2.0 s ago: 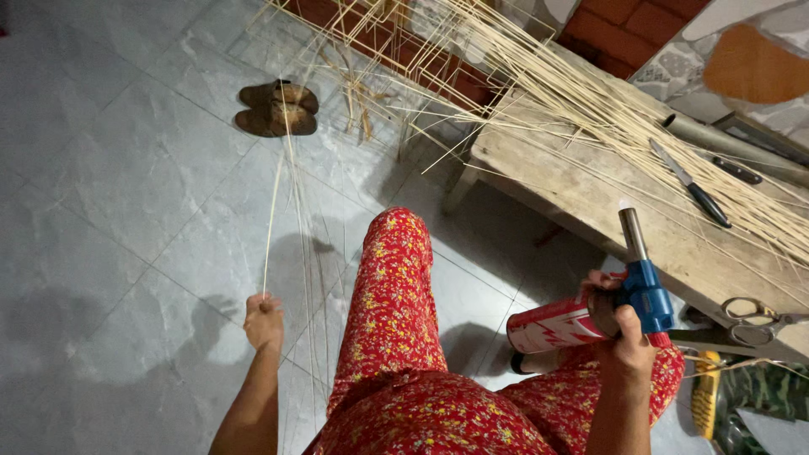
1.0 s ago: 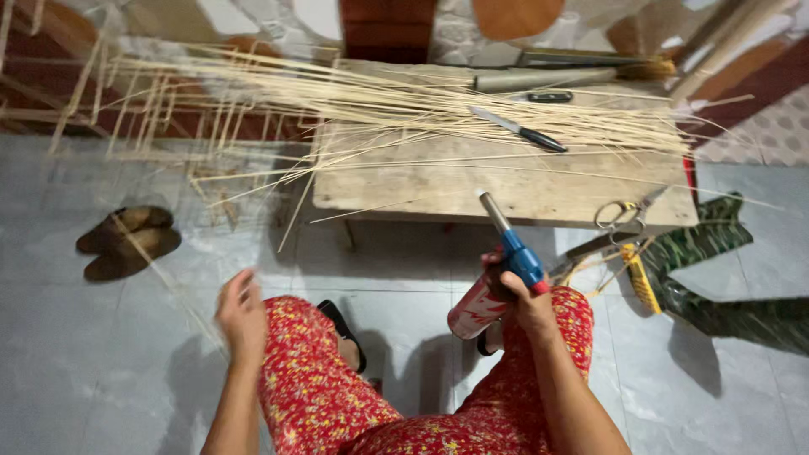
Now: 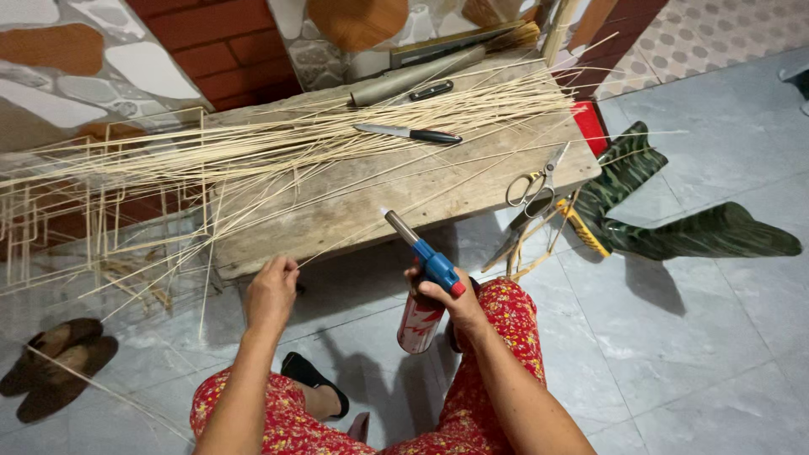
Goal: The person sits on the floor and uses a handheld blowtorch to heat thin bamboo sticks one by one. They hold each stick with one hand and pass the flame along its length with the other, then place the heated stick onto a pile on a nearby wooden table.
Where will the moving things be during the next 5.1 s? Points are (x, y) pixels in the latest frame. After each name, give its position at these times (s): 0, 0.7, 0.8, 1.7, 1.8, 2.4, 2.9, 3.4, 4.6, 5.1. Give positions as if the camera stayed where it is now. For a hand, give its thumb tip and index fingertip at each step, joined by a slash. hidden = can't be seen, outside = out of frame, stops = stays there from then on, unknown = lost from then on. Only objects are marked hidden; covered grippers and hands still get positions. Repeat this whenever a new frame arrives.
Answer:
blue blowtorch with red gas canister: (430, 287) (410, 301) (404, 305) (382, 341) (406, 327) (433, 308) (435, 307) (447, 297) (423, 258) (419, 291)
thin bamboo stick: (432, 195) (374, 285) (373, 304) (328, 356) (304, 370) (284, 377) (285, 375) (279, 385) (282, 368) (284, 366)
left hand: (295, 271)/(290, 267) (240, 429)/(249, 412) (247, 447)/(256, 429) (329, 354)/(334, 342) (309, 362)/(314, 351) (289, 384)/(291, 378) (278, 413)/(279, 398) (270, 427)/(272, 414) stops
right hand: (420, 286)/(417, 266) (405, 304)/(391, 274) (399, 304)/(384, 274) (377, 359)/(358, 308) (405, 344)/(387, 295) (425, 308)/(419, 289) (430, 306)/(423, 281) (446, 300)/(437, 264) (413, 254)/(408, 231) (409, 292)/(401, 266)

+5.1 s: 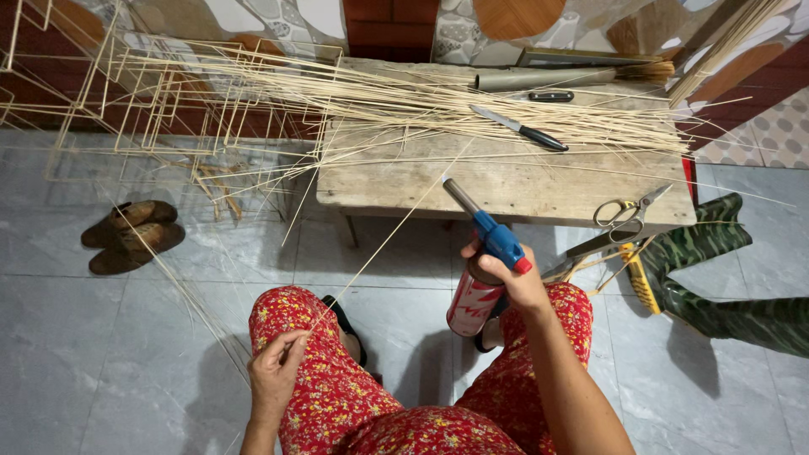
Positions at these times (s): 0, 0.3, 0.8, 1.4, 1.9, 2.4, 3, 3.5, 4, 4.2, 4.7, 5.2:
blue blowtorch with red gas canister: (487, 263) (477, 275) (472, 283) (494, 239) (471, 279) (452, 302) (434, 328) (481, 258) (498, 227) (491, 233) (454, 294) (432, 324)
right hand: (480, 260)/(476, 236) (470, 277)/(464, 259) (467, 283)/(460, 264) (490, 234)/(488, 208) (463, 278)/(457, 262) (445, 308)/(439, 289) (424, 340)/(415, 321) (474, 256)/(470, 234) (494, 217)/(494, 194) (487, 227)/(487, 202) (442, 298)/(439, 284) (419, 336)/(414, 319)

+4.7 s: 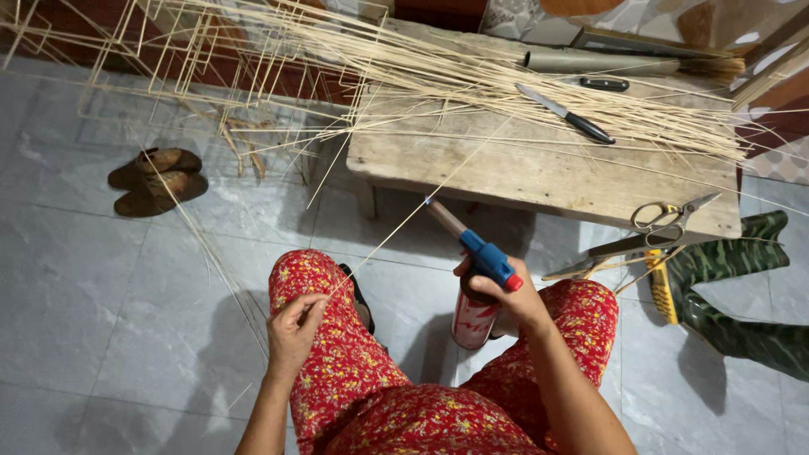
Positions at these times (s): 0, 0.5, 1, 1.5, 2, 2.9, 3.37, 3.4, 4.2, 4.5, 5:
blue blowtorch with red gas canister: (482, 279) (455, 307) (442, 319) (480, 270) (501, 273) (527, 286) (472, 259) (469, 258) (451, 246) (458, 278) (432, 303)
thin bamboo stick: (370, 255) (370, 253) (369, 253) (370, 251) (349, 239) (177, 184) (399, 243) (397, 244) (384, 242) (374, 205) (387, 198)
left hand: (322, 302)/(324, 293) (322, 301)/(325, 294) (322, 301)/(323, 294) (322, 300)/(323, 295) (325, 279)/(331, 273) (185, 175)/(187, 187) (397, 247)/(397, 241) (400, 249)/(399, 243) (336, 276)/(342, 270) (317, 272)/(318, 263) (320, 272)/(321, 263)
right hand: (470, 282)/(466, 268) (442, 317)/(437, 300) (427, 335)/(421, 320) (472, 274)/(467, 258) (499, 273)/(493, 251) (539, 291)/(521, 260) (471, 263)/(459, 219) (465, 262)/(453, 217) (447, 246)/(435, 211) (454, 280)/(443, 255) (421, 310)/(416, 295)

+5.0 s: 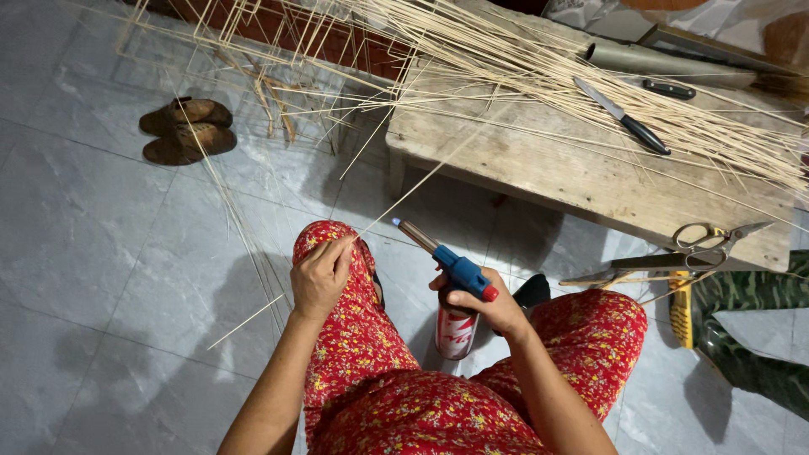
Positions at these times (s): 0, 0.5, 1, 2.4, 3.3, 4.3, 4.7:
blue blowtorch with red gas canister: (460, 291) (465, 278) (482, 268) (547, 238) (599, 216) (655, 179) (661, 167)
thin bamboo stick: (426, 177) (435, 181) (437, 180) (442, 186) (440, 191) (445, 189) (446, 188)
right hand: (449, 296)/(443, 280) (456, 279)/(450, 263) (473, 267)/(468, 251) (544, 233)/(544, 206) (599, 209)/(602, 183) (667, 164)/(663, 151) (678, 151)/(674, 137)

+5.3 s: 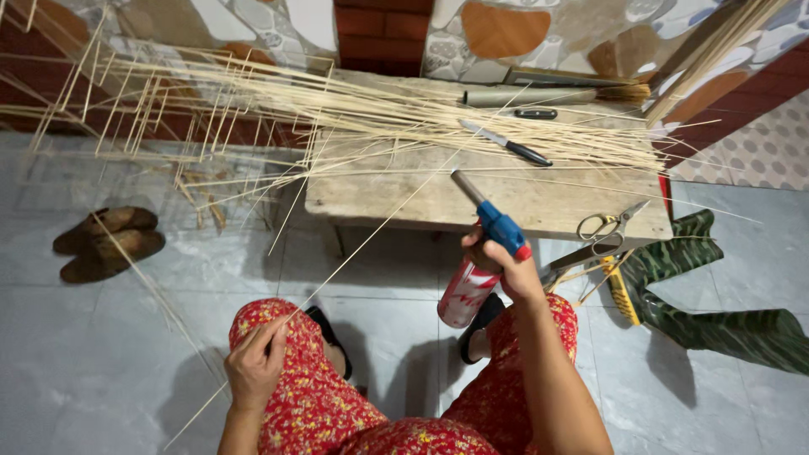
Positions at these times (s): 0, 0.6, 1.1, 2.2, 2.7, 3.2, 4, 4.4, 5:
blue blowtorch with red gas canister: (485, 252) (438, 300) (458, 300) (454, 309) (448, 310) (448, 309) (452, 307) (450, 306) (470, 303)
thin bamboo stick: (359, 248) (365, 239) (127, 333) hidden hidden hidden hidden hidden hidden
thin bamboo stick: hidden hidden hidden hidden hidden hidden hidden (382, 138) (402, 192)
left hand: (281, 324)/(282, 314) (279, 319)/(280, 311) (173, 365)/(169, 354) (206, 347)/(195, 343) (358, 193)/(362, 181) (360, 180)/(360, 177) (376, 161)/(376, 155) (382, 142)/(381, 137) (332, 210)/(330, 212)
right hand: (487, 245)/(480, 220) (431, 303)/(423, 285) (458, 292)/(452, 273) (450, 304)/(443, 289) (437, 312)/(434, 296) (436, 308)/(433, 295) (440, 304)/(436, 295) (440, 304)/(435, 294) (474, 302)/(463, 276)

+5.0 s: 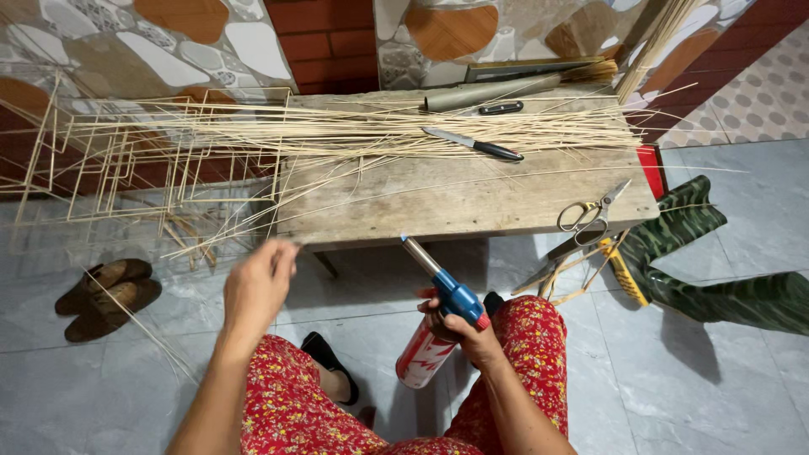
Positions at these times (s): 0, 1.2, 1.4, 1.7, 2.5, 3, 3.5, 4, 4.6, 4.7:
blue blowtorch with red gas canister: (445, 320) (382, 342) (380, 347) (402, 339) (432, 334) (413, 339) (419, 320) (409, 347) (411, 344) (407, 352)
thin bamboo stick: (360, 217) (366, 338) (370, 334) (358, 361) (298, 347) (301, 357) stops
left hand: (291, 250)/(291, 251) (279, 402)/(283, 378) (356, 367)/(360, 343) (330, 392)/(341, 387) (286, 377)/(290, 364) (291, 376)/(294, 366) (287, 379)/(289, 367) (287, 378)/(291, 367) (287, 374)/(291, 363) (291, 368)/(296, 358)
right hand: (447, 319)/(436, 292) (373, 357)/(359, 319) (371, 365)/(358, 329) (393, 353)/(383, 318) (425, 340)/(418, 313) (406, 354)/(398, 318) (412, 324)/(407, 297) (403, 361)/(394, 330) (402, 353)/(397, 321) (400, 364)/(394, 334)

